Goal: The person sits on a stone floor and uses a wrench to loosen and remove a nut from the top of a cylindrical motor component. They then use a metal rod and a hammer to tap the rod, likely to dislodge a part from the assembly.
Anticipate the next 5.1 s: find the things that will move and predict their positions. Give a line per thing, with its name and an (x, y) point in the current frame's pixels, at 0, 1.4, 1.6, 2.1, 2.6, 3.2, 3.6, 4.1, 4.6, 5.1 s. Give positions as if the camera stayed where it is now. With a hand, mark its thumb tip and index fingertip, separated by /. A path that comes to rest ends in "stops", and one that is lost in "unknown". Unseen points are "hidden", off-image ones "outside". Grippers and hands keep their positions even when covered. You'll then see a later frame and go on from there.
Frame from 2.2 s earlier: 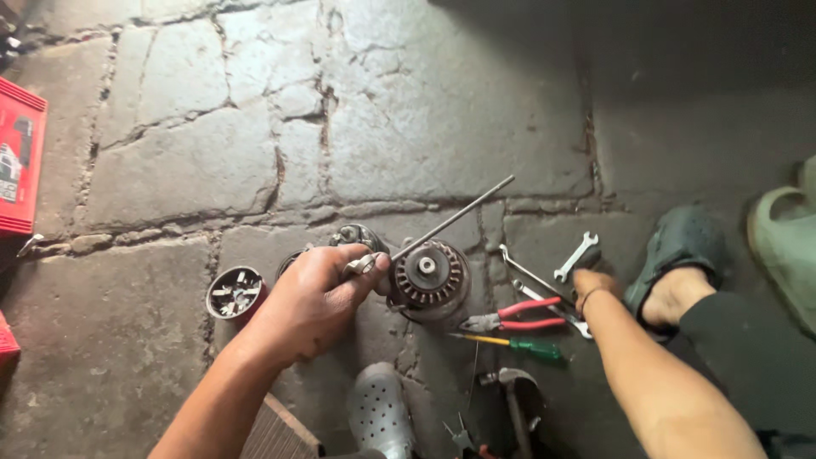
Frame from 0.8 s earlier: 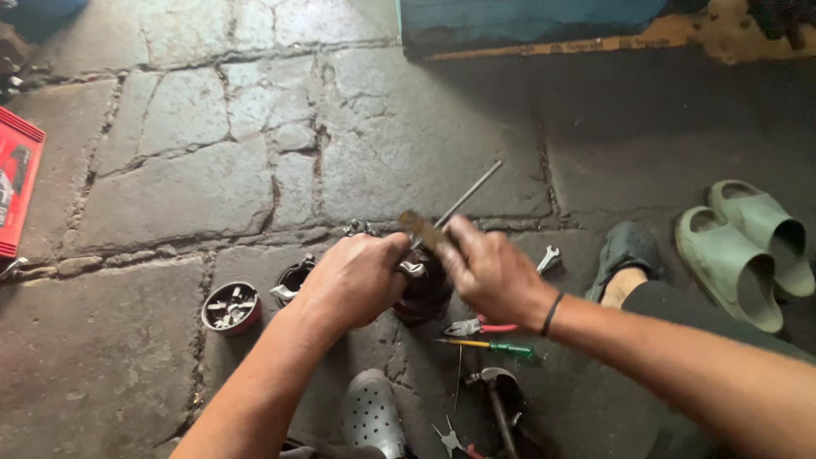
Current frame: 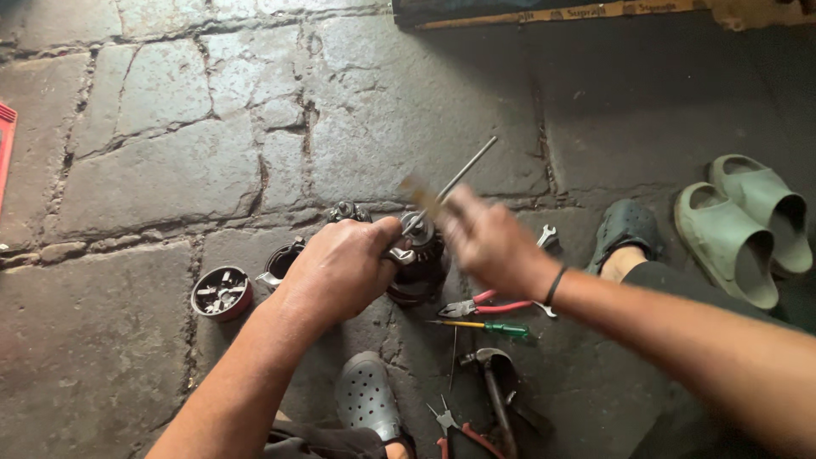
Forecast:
long thin metal rod (through bolt): (453, 182) (444, 191) (445, 185) (429, 206) (440, 196) (432, 199) (430, 200) (428, 201) (434, 199) (439, 199)
flat rusty metal blade with a hole: (427, 204) (505, 127) (515, 126) (473, 146) (507, 125) (457, 173) (455, 177) (454, 166) (484, 139) (482, 145)
right hand: (447, 211)/(453, 214) (481, 140)/(487, 132) (487, 137)/(498, 130) (450, 170)/(461, 154) (476, 138)/(486, 134) (433, 192)/(440, 184) (429, 197)/(435, 189) (431, 189)/(430, 186) (457, 154)/(459, 162) (453, 156)/(458, 164)

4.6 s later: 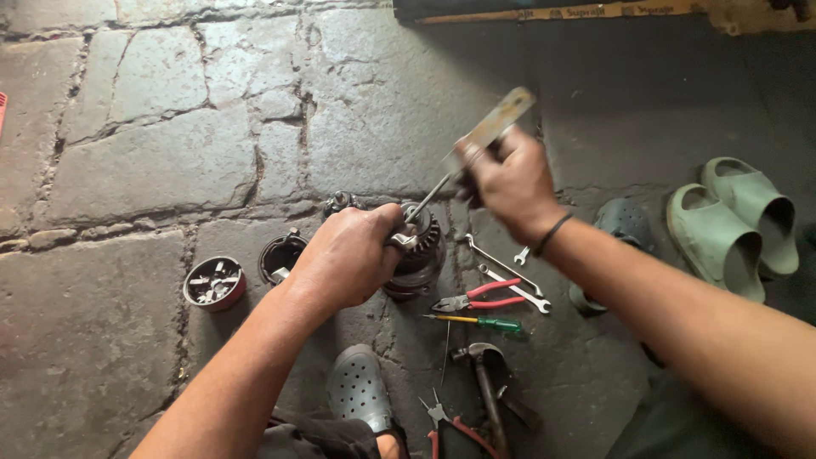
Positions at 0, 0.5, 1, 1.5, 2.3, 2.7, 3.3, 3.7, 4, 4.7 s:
long thin metal rod (through bolt): (436, 190) (441, 191) (439, 189) (420, 202) hidden hidden (439, 179) (441, 177) (422, 194) (447, 173)
flat rusty metal blade with a hole: (488, 131) (486, 137) (491, 134) (466, 156) (454, 165) (453, 165) (501, 118) (502, 114) (465, 143) (496, 142)
right hand: (461, 145)/(462, 154) (456, 147)/(461, 156) (462, 152)/(464, 155) (438, 182)/(444, 189) (425, 195)/(427, 194) (425, 196)/(433, 197) (463, 143)/(463, 154) (464, 138)/(462, 146) (437, 177)/(443, 184) (500, 178)/(511, 169)

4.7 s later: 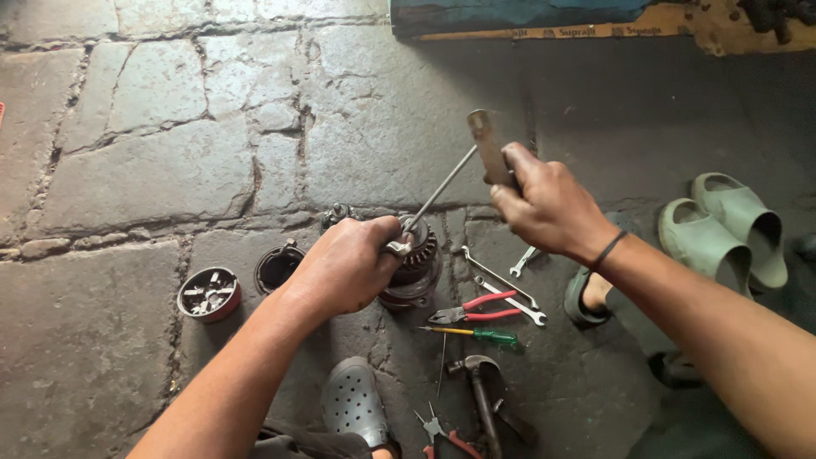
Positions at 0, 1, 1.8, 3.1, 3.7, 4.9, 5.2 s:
flat rusty metal blade with a hole: (492, 156) (477, 162) (463, 158) (477, 159) (422, 218) (454, 237) (439, 278)
steel socket wrench: (398, 247) (397, 247) (398, 246) (397, 245) (398, 243) (392, 235) (388, 234)
left hand: (391, 256)/(392, 241) (392, 254)/(389, 242) (397, 254)/(392, 241) (395, 251)/(391, 240) (410, 251)/(402, 233) (412, 241)/(404, 241) (412, 240)/(409, 235)
right hand: (496, 190)/(507, 181) (466, 173)/(475, 198) (458, 173)/(466, 196) (471, 175)/(479, 198) (431, 243)/(424, 228) (470, 252)/(480, 252) (458, 296)/(473, 289)

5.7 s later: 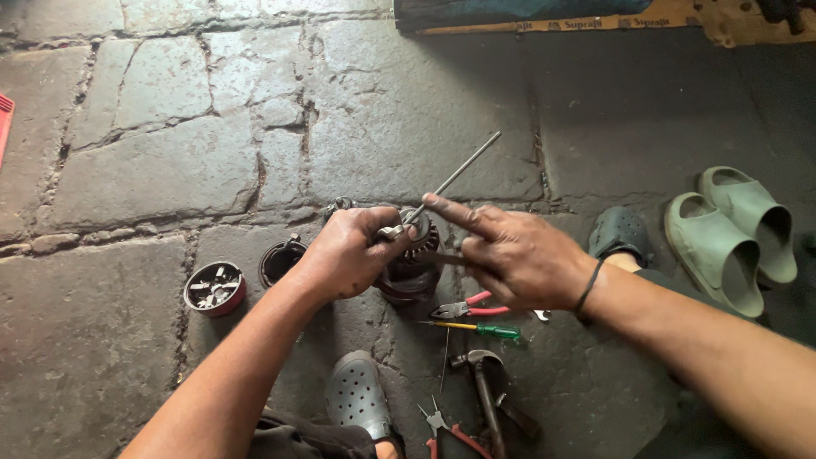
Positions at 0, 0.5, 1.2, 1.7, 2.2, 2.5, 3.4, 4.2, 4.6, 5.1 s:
long thin metal rod (through bolt): (453, 177) (448, 175) (443, 172) (449, 184) hidden hidden hidden (496, 283) (502, 280) (468, 192)
flat rusty metal blade with a hole: (446, 259) (526, 158) (462, 178) (536, 121) (505, 183) (461, 228) (513, 209) (529, 257) (520, 235) (498, 181)
steel socket wrench: (390, 231) (391, 235) (388, 235) (383, 232) (322, 261) (339, 277) (312, 265) (328, 280) (332, 283) (340, 289)
left hand: (414, 234)/(401, 238) (414, 233)/(398, 234) (410, 231)/(397, 234) (403, 228)/(390, 230) (382, 202)/(376, 235) (355, 168)/(360, 222) (325, 150)/(323, 177) (369, 209)/(375, 216) (389, 209)/(380, 219) (387, 188)/(365, 205)
right hand: (478, 273)/(488, 264) (546, 177)/(549, 167) (477, 196)/(480, 194) (528, 142)/(526, 140) (475, 189)/(488, 173) (445, 246)/(462, 250) (508, 228)/(509, 238) (526, 296)/(520, 293) (506, 282)/(513, 281) (484, 204)/(465, 222)

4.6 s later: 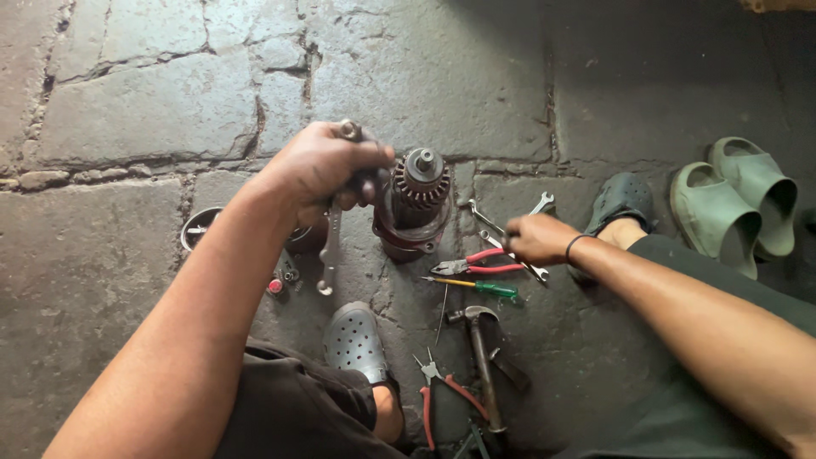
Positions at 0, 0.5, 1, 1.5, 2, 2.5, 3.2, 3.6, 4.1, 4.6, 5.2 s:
long thin metal rod (through bolt): (500, 241) (477, 132) (515, 150) (522, 147) (515, 146) (500, 148) (472, 167) (476, 177) (472, 178) (469, 181) (467, 188)
flat rusty metal blade with a hole: (523, 191) (509, 121) (556, 137) (587, 111) (577, 103) (552, 108) (516, 118) stops
steel socket wrench: (331, 223) (339, 227) (425, 193) (430, 212) (433, 217) (431, 211) (428, 208) (430, 208) (427, 206) stops
left hand: (393, 150)/(383, 161) (392, 124)/(368, 141) (484, 181)/(487, 204) (480, 204)/(491, 224) (484, 202)/(480, 215) (483, 193)/(482, 210) (474, 184)/(474, 197) (476, 184)/(481, 198) (470, 184)/(485, 206) (467, 186)/(485, 209) (463, 181)/(482, 204)
right hand: (504, 242)/(511, 243) (492, 145)/(471, 166) (519, 139)/(505, 158) (551, 119)/(532, 129) (540, 109)/(535, 121) (514, 118)/(511, 131) (480, 134)/(484, 140) (479, 133)/(476, 147) (484, 135)/(474, 147) (487, 130)/(474, 137) (487, 131)/(477, 138)

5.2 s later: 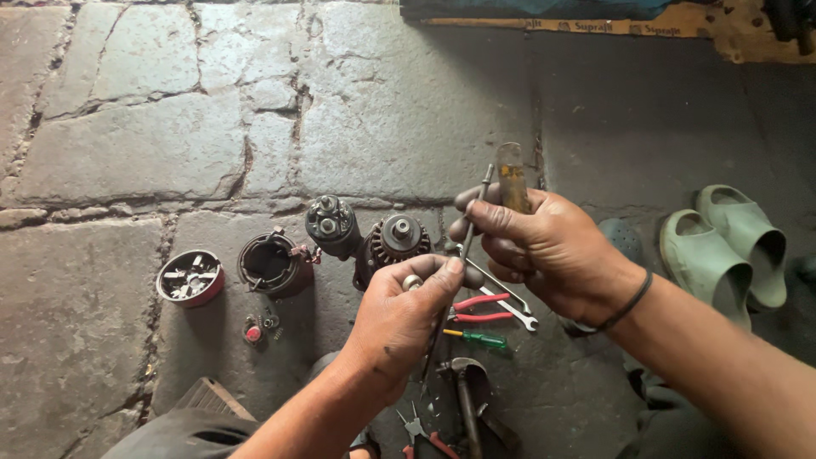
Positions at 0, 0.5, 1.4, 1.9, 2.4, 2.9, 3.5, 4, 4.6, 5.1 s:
long thin metal rod (through bolt): (460, 265) (454, 257) (425, 220) (410, 208) (417, 226) (412, 221) (412, 219) (414, 214) (411, 220) (414, 206)
flat rusty metal blade with a hole: (514, 194) (513, 195) (501, 190) (517, 180) (487, 171) (473, 178) (462, 173) (466, 157) (459, 176) (486, 186)
steel socket wrench: (413, 284) (410, 280) (403, 321) (380, 242) (395, 250) (390, 245) (390, 243) (390, 243) (390, 245) (393, 238)
left hand: (456, 259)/(476, 282) (453, 256)/(469, 275) (421, 220)/(423, 258) (408, 225)/(380, 238) (417, 236)/(394, 247) (417, 227)/(393, 243) (417, 228)/(396, 239) (415, 228)/(397, 237) (414, 229)/(397, 236) (416, 222)/(389, 235)
right hand: (482, 209)/(472, 211) (475, 215)/(473, 214) (497, 194)/(461, 195) (498, 181)/(482, 167) (462, 181)/(456, 156) (444, 196)/(438, 179) (435, 195)/(426, 183) (443, 174)/(435, 165) (436, 190)/(429, 177) (468, 184)/(450, 191)

